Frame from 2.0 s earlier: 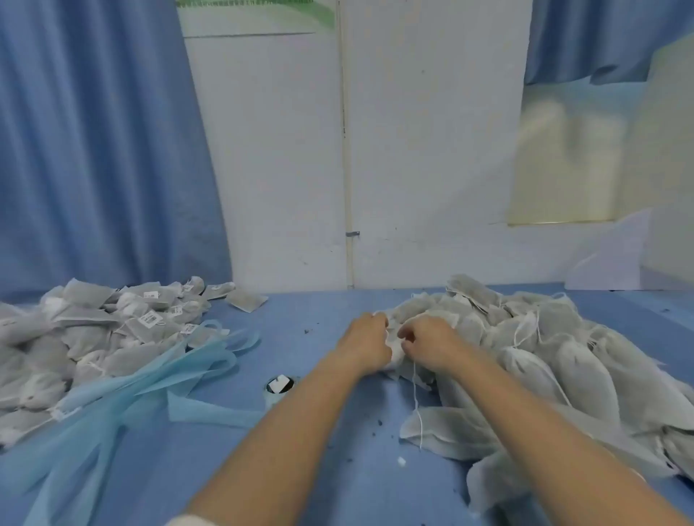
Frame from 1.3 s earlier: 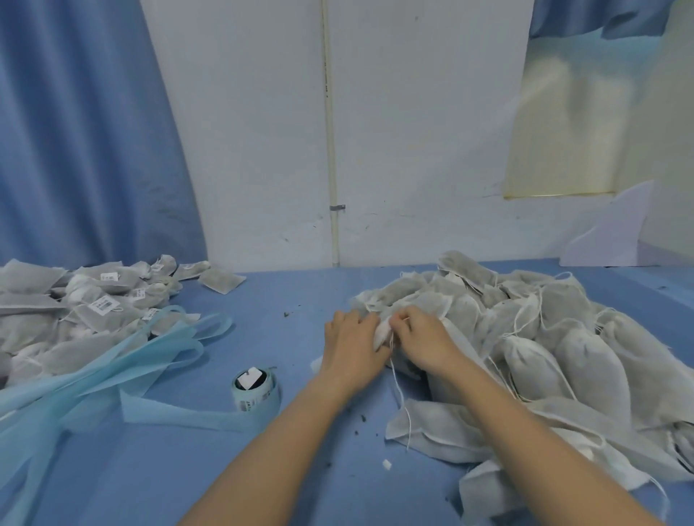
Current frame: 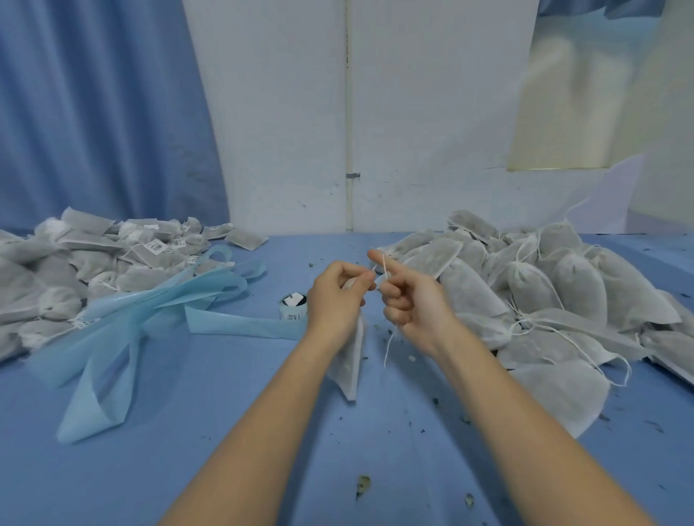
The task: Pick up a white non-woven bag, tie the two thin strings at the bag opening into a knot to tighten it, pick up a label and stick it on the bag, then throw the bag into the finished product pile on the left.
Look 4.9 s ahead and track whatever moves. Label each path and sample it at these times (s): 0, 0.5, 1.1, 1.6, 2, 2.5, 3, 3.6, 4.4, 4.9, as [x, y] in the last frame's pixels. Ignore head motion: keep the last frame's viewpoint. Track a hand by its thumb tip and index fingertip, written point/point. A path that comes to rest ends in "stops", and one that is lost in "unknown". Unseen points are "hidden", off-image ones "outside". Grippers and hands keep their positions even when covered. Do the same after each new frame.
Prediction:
white non-woven drawstring bag: [347, 356] [357, 354] [359, 332] [347, 339] [353, 337] [357, 324] [358, 318] [374, 313] [372, 284] [305, 267]
left hand: [369, 270]/[368, 275] [369, 262]/[379, 274] [374, 258]/[384, 266] [367, 263]/[372, 269] [364, 264]/[367, 266] [368, 257]/[368, 256] [368, 246]/[373, 250] [354, 244]/[350, 244] [363, 247]/[376, 268] [296, 255]/[302, 257]
right hand: [387, 281]/[369, 254] [379, 281]/[365, 267] [377, 268]/[379, 275] [373, 269]/[371, 271] [372, 265]/[374, 268] [374, 261]/[377, 265] [367, 244]/[362, 253] [385, 241]/[385, 244] [373, 265]/[372, 270] [370, 281]/[360, 278]

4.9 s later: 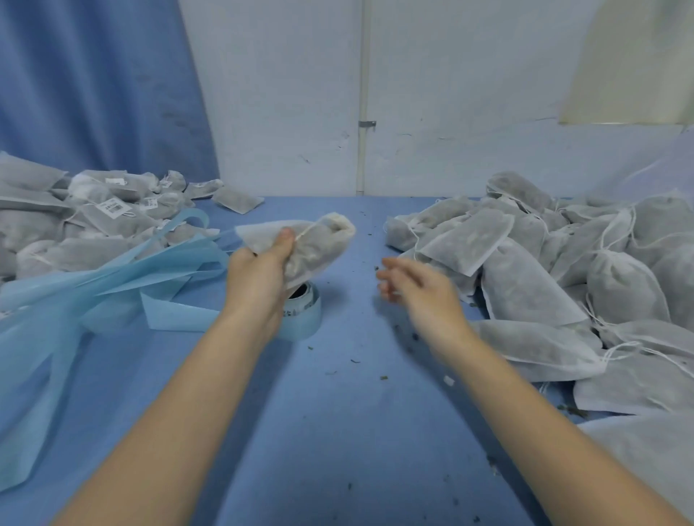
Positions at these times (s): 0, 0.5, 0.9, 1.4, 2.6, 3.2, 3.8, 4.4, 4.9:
white non-woven drawstring bag: [304, 247] [278, 257] [305, 257] [305, 259] [311, 262] [338, 248] [346, 251] [353, 260] [203, 151]
label roll with light blue backing strip: [298, 309] [282, 300] [301, 296] [303, 304] [310, 305] [317, 303] stops
white barcode label: hidden hidden hidden [322, 310] [307, 316] [346, 265] [358, 248] [361, 261] [211, 148]
left hand: [291, 230]/[299, 233] [263, 238]/[266, 248] [290, 231]/[277, 243] [288, 237]/[273, 244] [293, 238]/[276, 249] [342, 242]/[333, 239] [369, 266]/[348, 236] [353, 238]/[352, 239] [225, 187]/[249, 205]
right hand: [393, 268]/[379, 262] [282, 316]/[303, 273] [284, 308]/[304, 287] [326, 325]/[325, 284] [303, 320]/[318, 320] [339, 260]/[345, 257] [350, 245]/[361, 226] [355, 239]/[356, 229] [258, 188]/[273, 174]

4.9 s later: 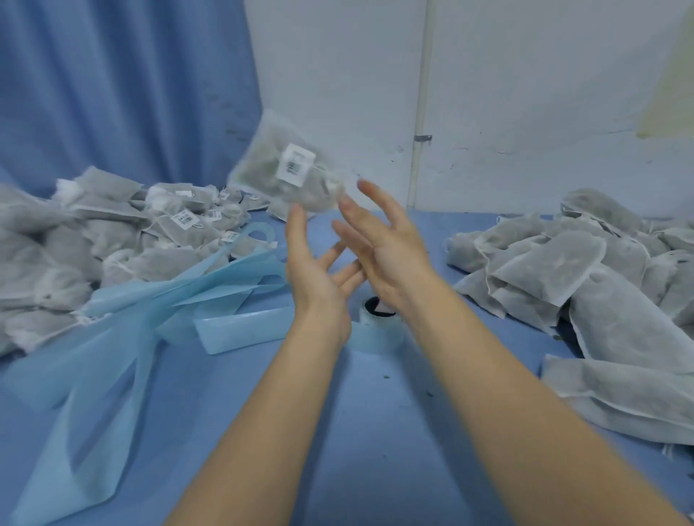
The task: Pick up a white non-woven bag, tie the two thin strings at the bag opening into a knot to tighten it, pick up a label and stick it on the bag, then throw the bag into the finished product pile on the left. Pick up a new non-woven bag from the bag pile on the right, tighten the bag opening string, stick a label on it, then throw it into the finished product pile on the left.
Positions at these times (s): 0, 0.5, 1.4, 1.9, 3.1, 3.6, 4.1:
white non-woven drawstring bag: [553, 267] [553, 267] [585, 253] [508, 304] [427, 359] [472, 349] [411, 375]
left hand: [307, 204]/[324, 222] [395, 218]/[404, 214] [519, 262]/[535, 236] [443, 280]/[458, 280] [502, 311]/[520, 334] [511, 311]/[516, 313] [494, 310]/[505, 321]
right hand: [339, 206]/[352, 191] [380, 232]/[371, 215] [581, 271]/[578, 255] [580, 266]/[551, 296] [558, 301]/[582, 342] [533, 321]/[519, 294] [503, 321]/[500, 307]

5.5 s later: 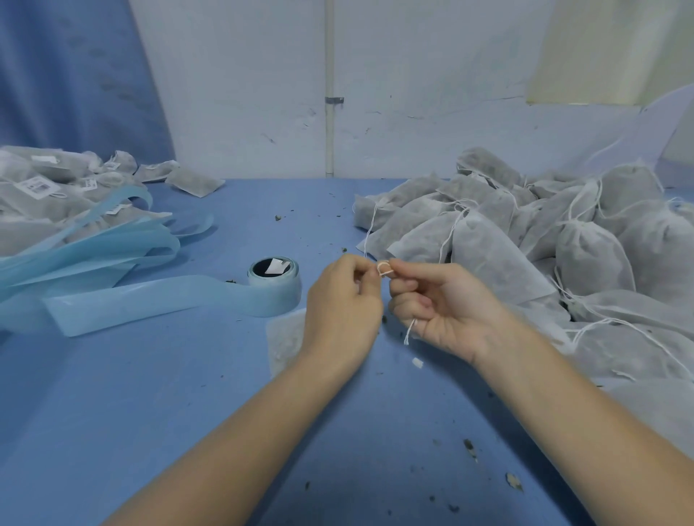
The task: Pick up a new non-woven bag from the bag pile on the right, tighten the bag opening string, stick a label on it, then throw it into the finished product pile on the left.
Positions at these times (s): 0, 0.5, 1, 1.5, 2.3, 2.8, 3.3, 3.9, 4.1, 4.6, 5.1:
white non-woven drawstring bag: [293, 338] [290, 335] [291, 337] [402, 361] [385, 289] [330, 251] [242, 222] [267, 239] [267, 241] [269, 240] [275, 239]
white barcode label: hidden hidden hidden hidden hidden hidden hidden [284, 295] [283, 294] [287, 295] [274, 314]
left hand: [371, 268]/[383, 273] [367, 260]/[363, 272] [370, 250]/[376, 256] [350, 235]/[359, 240] [374, 239]/[393, 261] [323, 235]/[326, 237] [226, 203]/[226, 207] [252, 218]/[247, 226] [251, 219]/[246, 227] [253, 218]/[247, 229] [259, 211]/[254, 221]
right hand: [389, 269]/[381, 272] [384, 264]/[382, 275] [379, 250]/[378, 260] [383, 251]/[384, 259] [394, 258]/[397, 261] [374, 224]/[359, 227] [258, 302]/[270, 252] [284, 303]/[299, 267] [285, 292]/[295, 280] [291, 284]/[299, 290] [262, 321]/[284, 316]

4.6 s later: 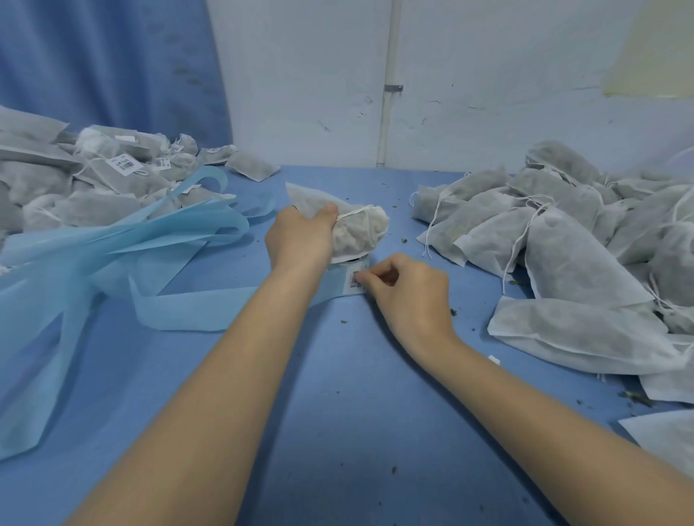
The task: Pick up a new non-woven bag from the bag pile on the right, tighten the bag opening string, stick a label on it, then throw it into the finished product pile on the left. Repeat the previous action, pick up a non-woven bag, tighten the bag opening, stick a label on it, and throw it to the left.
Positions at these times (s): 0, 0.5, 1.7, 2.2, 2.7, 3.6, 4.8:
white non-woven drawstring bag: [343, 226] [351, 224] [432, 227] [394, 204] [81, 158] hidden hidden
white non-woven drawstring bag: [583, 336] [583, 336] [583, 336] [583, 336] [583, 336] [512, 302] [436, 318]
white barcode label: [355, 281] [352, 298] [431, 233] [386, 197] hidden hidden hidden
left hand: [328, 202]/[317, 214] [336, 196]/[326, 206] [436, 249]/[434, 227] [365, 173]/[370, 190] [358, 178]/[380, 166] [545, 309]/[523, 295] [497, 276]/[501, 280]
right hand: [360, 270]/[366, 278] [340, 305]/[361, 301] [430, 192]/[432, 204] [400, 200]/[444, 200] [359, 182]/[340, 160] [569, 247]/[544, 295] [555, 290]/[531, 272]

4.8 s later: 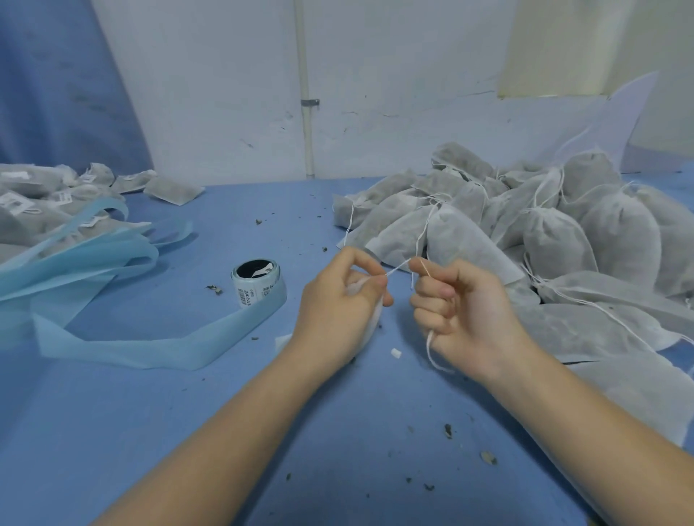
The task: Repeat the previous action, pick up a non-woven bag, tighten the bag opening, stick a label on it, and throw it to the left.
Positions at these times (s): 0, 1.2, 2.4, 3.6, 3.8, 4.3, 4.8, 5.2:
white non-woven drawstring bag: [352, 320] [274, 348] [280, 359] [414, 319] [389, 308] [371, 308] [235, 233] [234, 244]
left hand: [384, 275]/[386, 278] [376, 286]/[382, 299] [378, 281]/[379, 288] [409, 300]/[414, 298] [387, 297]/[395, 291] [382, 286]/[379, 284] [227, 226]/[222, 220] [229, 239]/[231, 230]
right hand: [430, 281]/[411, 267] [382, 291]/[383, 304] [383, 283]/[385, 296] [450, 236]/[448, 243] [407, 257]/[407, 263] [388, 280]/[389, 281] [301, 287]/[305, 255] [253, 301]/[260, 267]

